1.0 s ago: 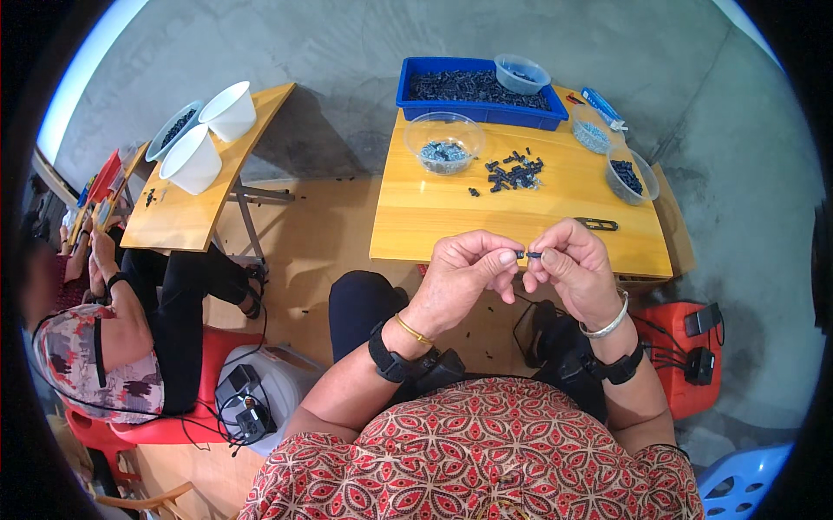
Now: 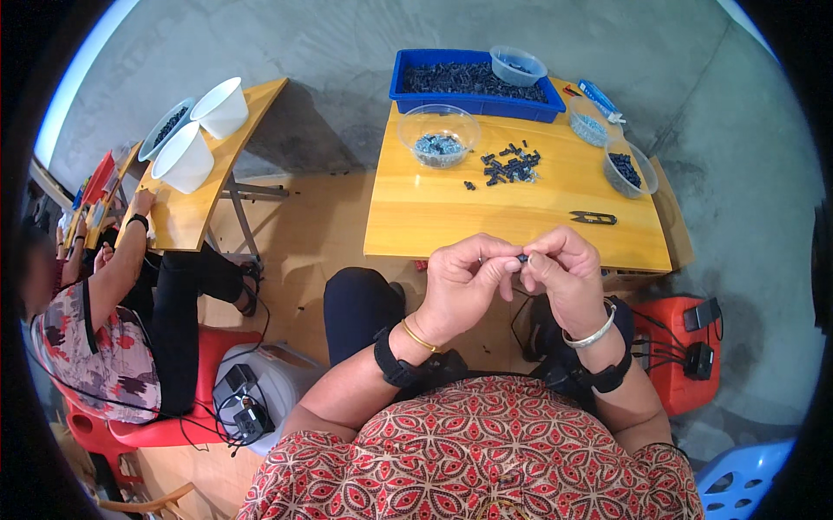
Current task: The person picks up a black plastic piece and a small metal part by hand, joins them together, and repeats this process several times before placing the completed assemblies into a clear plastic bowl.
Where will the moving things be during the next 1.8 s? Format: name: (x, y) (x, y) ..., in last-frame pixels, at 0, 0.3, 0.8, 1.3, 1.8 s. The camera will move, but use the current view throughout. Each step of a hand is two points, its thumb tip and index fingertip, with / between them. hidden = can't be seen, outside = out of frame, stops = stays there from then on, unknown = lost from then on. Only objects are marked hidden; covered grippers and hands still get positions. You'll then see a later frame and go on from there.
small black plastic and metal assembly: (523, 257) (519, 250) (517, 241) (513, 230) (514, 238)
left hand: (512, 262)/(518, 253) (507, 253)/(513, 249) (507, 240)/(511, 232) (510, 232)/(510, 230) (509, 242)/(509, 240)
right hand: (532, 253)/(532, 256) (536, 238)/(529, 233) (522, 246)/(524, 245) (520, 240)/(520, 233) (527, 203)/(521, 199)

